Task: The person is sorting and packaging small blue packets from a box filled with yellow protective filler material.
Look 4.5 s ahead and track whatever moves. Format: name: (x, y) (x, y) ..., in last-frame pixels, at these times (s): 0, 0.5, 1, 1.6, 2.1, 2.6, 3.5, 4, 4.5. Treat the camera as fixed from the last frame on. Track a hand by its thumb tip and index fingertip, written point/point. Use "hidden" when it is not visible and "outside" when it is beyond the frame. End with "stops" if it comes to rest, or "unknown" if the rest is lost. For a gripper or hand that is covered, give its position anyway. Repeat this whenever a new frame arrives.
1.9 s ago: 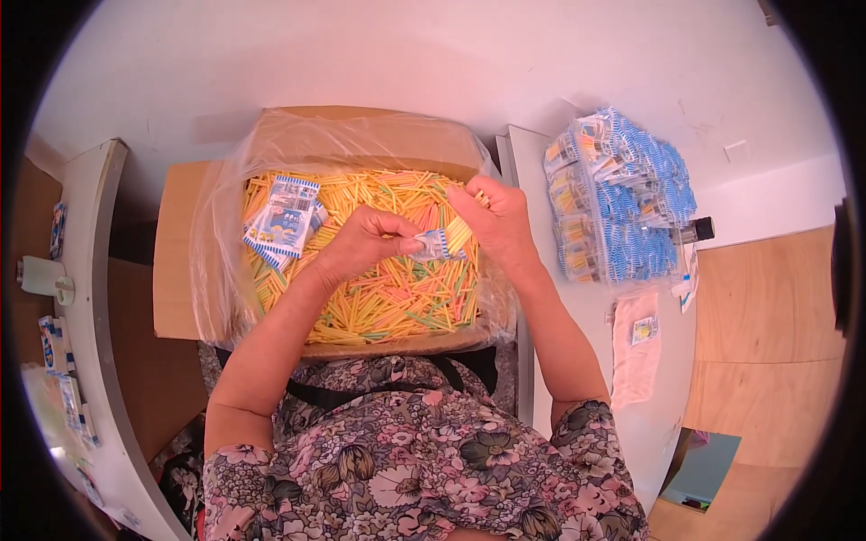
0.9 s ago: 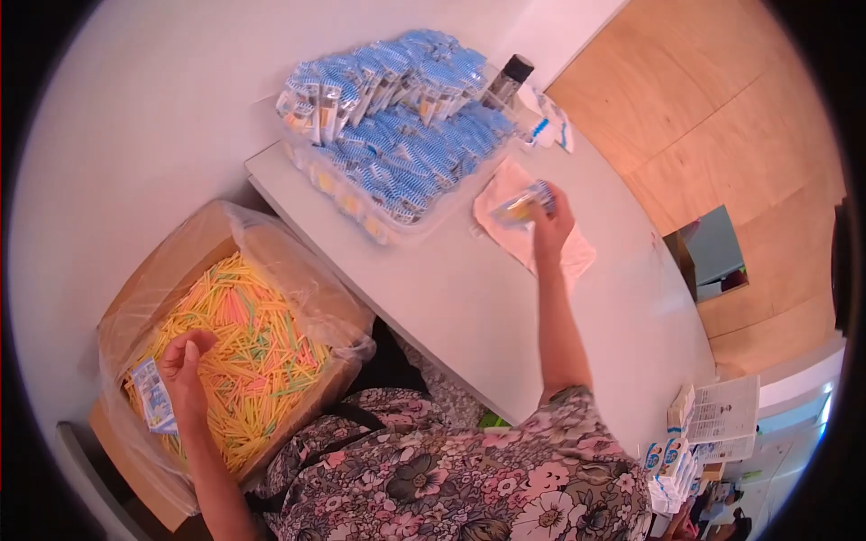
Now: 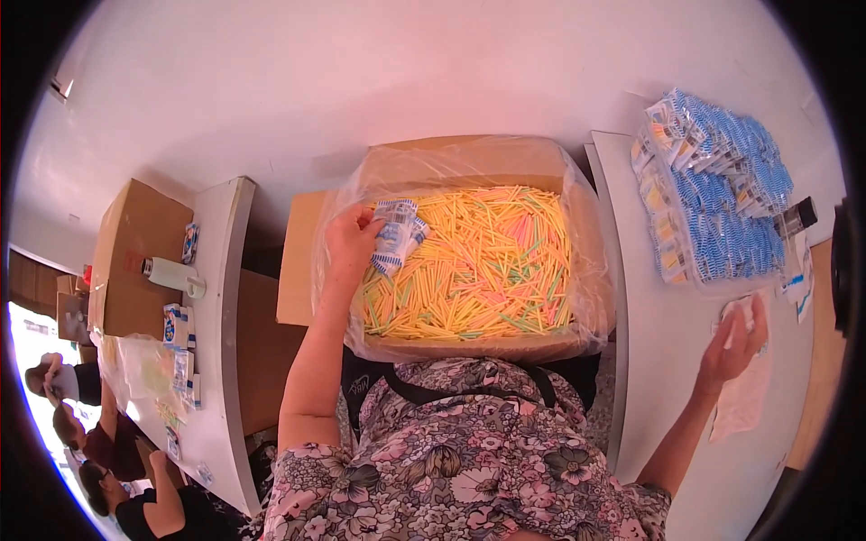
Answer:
blue and white packet: (392, 227) (451, 228) (476, 212) (474, 205) (493, 268) (524, 318) (533, 302) (505, 251) (527, 316)
bunch of pink and yellow sticks: hidden hidden hidden hidden (559, 280) (551, 272) (536, 257) (538, 327) hidden
left hand: (380, 225)/(371, 222) (432, 225)/(428, 222) (475, 206)/(482, 212) (472, 204)/(479, 207) (493, 261)/(505, 258) (523, 317)/(536, 307) (529, 293)/(534, 287) (501, 243)/(513, 243) (520, 310)/(531, 306)
right hand: (735, 313)/(742, 302) (519, 247)/(519, 230) (555, 289)/(543, 280) (554, 291)/(549, 284) (567, 286)/(566, 284) (536, 287)/(539, 284) (515, 251)/(527, 246) (523, 308)/(537, 312) (508, 266)/(528, 269)

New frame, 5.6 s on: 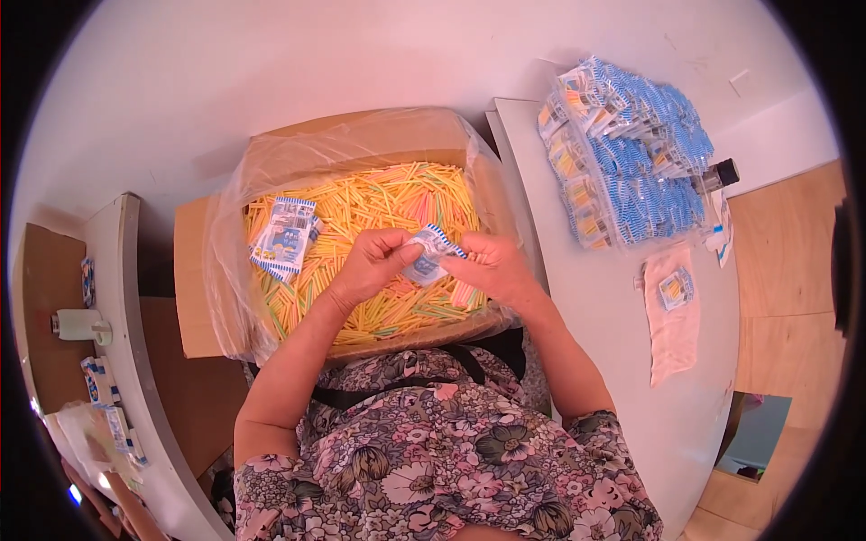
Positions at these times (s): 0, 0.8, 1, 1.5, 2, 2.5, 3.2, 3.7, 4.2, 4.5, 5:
blue and white packet: (430, 254) (426, 251) (434, 250) (441, 257) (435, 246) (439, 256) (680, 292) stops
bunch of pink and yellow sticks: (465, 284) (475, 285) (470, 289) (457, 239) hidden hidden hidden hidden hidden hidden hidden
left hand: (416, 249)/(425, 253) (415, 249)/(418, 253) (415, 255)/(417, 251) (424, 267)/(430, 258) (415, 253)/(424, 249) (425, 267)/(430, 262) (276, 231)/(267, 198) (265, 221)/(257, 204) (288, 233)/(289, 218) (276, 236)/(277, 223) (288, 242)/(288, 227)
right hand: (450, 260)/(461, 269) (446, 280)/(473, 275) (444, 282)/(472, 278) (433, 212)/(456, 226) (448, 240)/(458, 210) (456, 273)/(468, 242) (682, 288)/(697, 282) (618, 286)/(630, 274) (313, 241)/(319, 236) (368, 311)/(370, 295) (393, 314)/(384, 306)

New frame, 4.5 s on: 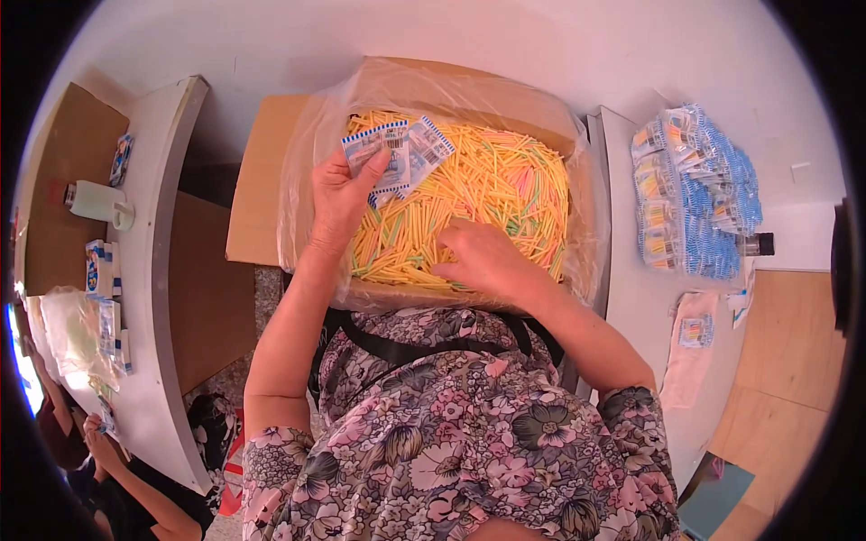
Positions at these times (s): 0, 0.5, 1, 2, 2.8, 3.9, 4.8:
blue and white packet: (377, 157) (384, 156) (388, 151) (377, 165) (501, 244) (479, 237) (485, 234)
bunch of yellow and green sticks: hidden hidden hidden (519, 163) (517, 197) (523, 259) (537, 233)
left hand: (385, 155)/(387, 143) (392, 166)/(394, 152) (392, 167)/(394, 153) (382, 176)/(380, 164) (509, 254)/(518, 232) (473, 228)/(482, 220) (477, 238)/(479, 226)
right hand: (447, 261)/(452, 245) (474, 270)/(466, 260) (498, 256)/(496, 246) (505, 145)/(502, 154) (511, 190)/(486, 190) (508, 241)/(514, 242) (524, 194)/(535, 217)

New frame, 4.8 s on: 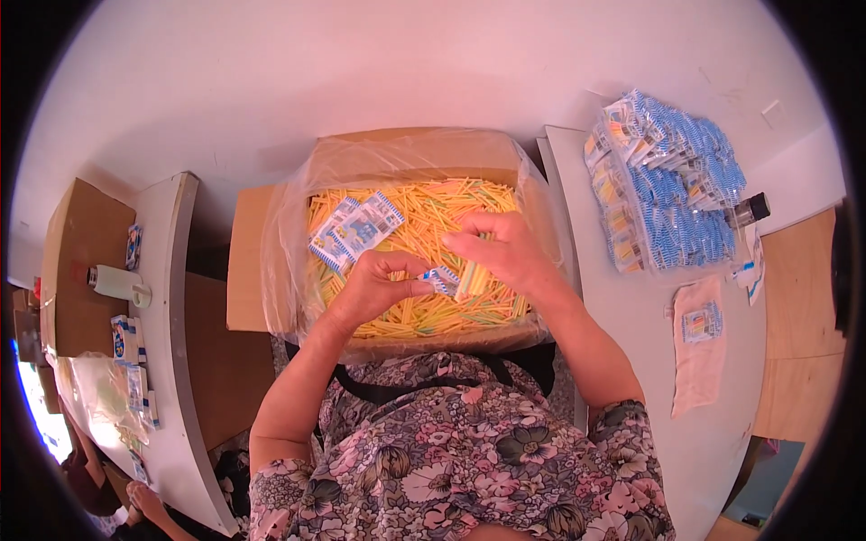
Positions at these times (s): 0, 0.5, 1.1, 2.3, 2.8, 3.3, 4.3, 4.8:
blue and white packet: (438, 281) (442, 276) (464, 269) (460, 257) (631, 323) (699, 322) stops
blue and white packet: (368, 225) (368, 225) (368, 225) (368, 225) (370, 220) (373, 225) (338, 214) (344, 211)
left hand: (430, 286)/(431, 275) (433, 277)/(439, 274) (450, 270)/(458, 267) (445, 256)/(456, 258) (360, 236)/(358, 216) (364, 223)/(355, 212) (328, 211)/(338, 207) (336, 209)/(346, 204)
right hand: (453, 239)/(473, 257) (441, 242)/(452, 243) (489, 243)/(501, 243) (471, 253)/(472, 228) (646, 321)/(660, 308) (716, 327)/(734, 329) (387, 289)/(380, 286) (392, 286)/(384, 282)

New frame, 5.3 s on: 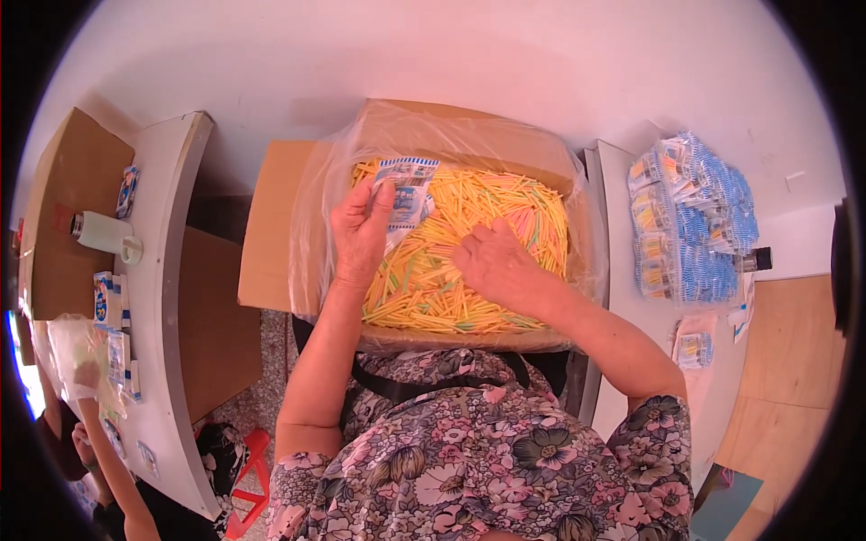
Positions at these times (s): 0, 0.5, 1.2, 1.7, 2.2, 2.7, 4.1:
blue and white packet: (403, 191) (407, 192) (407, 192) (407, 191) (427, 210) (511, 281) (503, 255)
bunch of yellow sticks: hidden hidden hidden (504, 201) (501, 198) (521, 227) (553, 287)
left hand: (391, 185)/(402, 177) (394, 184)/(404, 177) (394, 185)/(404, 177) (390, 187)/(402, 185) (412, 203)/(422, 201) (514, 273)/(521, 262) (481, 255)/(486, 254)
right hand: (472, 270)/(472, 262) (489, 250)/(488, 243) (485, 266)/(486, 259) (495, 196)/(488, 204) (491, 182)/(487, 196) (510, 226)/(498, 199) (542, 262)/(546, 274)

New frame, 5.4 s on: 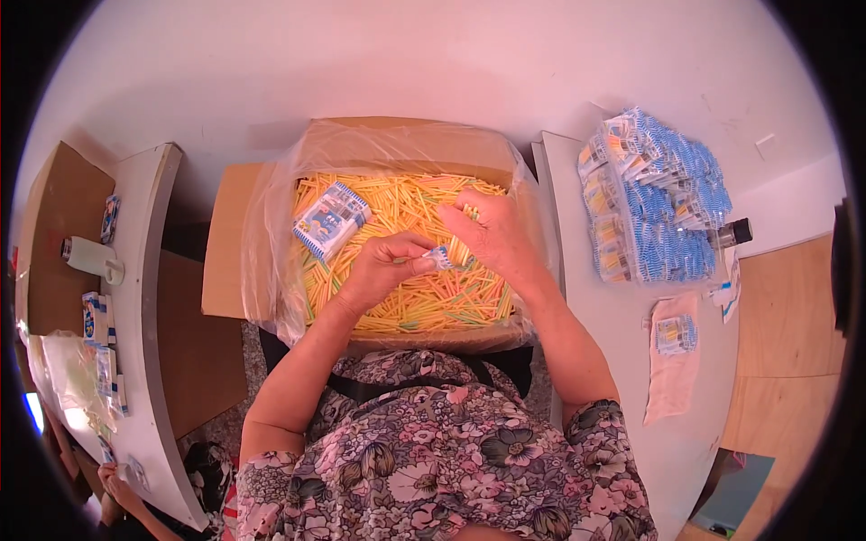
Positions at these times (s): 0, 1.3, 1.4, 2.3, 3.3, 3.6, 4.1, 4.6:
blue and white packet: (437, 260) (429, 234) (427, 233) (436, 244) (427, 241) (430, 243) (423, 241) (424, 247)
few yellow sticks: hidden hidden hidden (470, 215) (451, 209) (459, 206) hidden hidden
left hand: (429, 264)/(435, 260) (410, 233)/(423, 234) (410, 232)/(422, 233) (417, 243)/(428, 241) (415, 239)/(430, 241) (415, 238)/(430, 241) (409, 233)/(428, 237) (422, 270)/(424, 267)
right hand: (446, 211)/(459, 219) (451, 297)/(457, 295) (456, 294)/(461, 292) (483, 213)/(492, 215) (443, 220)/(448, 219) (446, 224)/(449, 217) (437, 232)/(437, 208) (439, 258)/(441, 230)

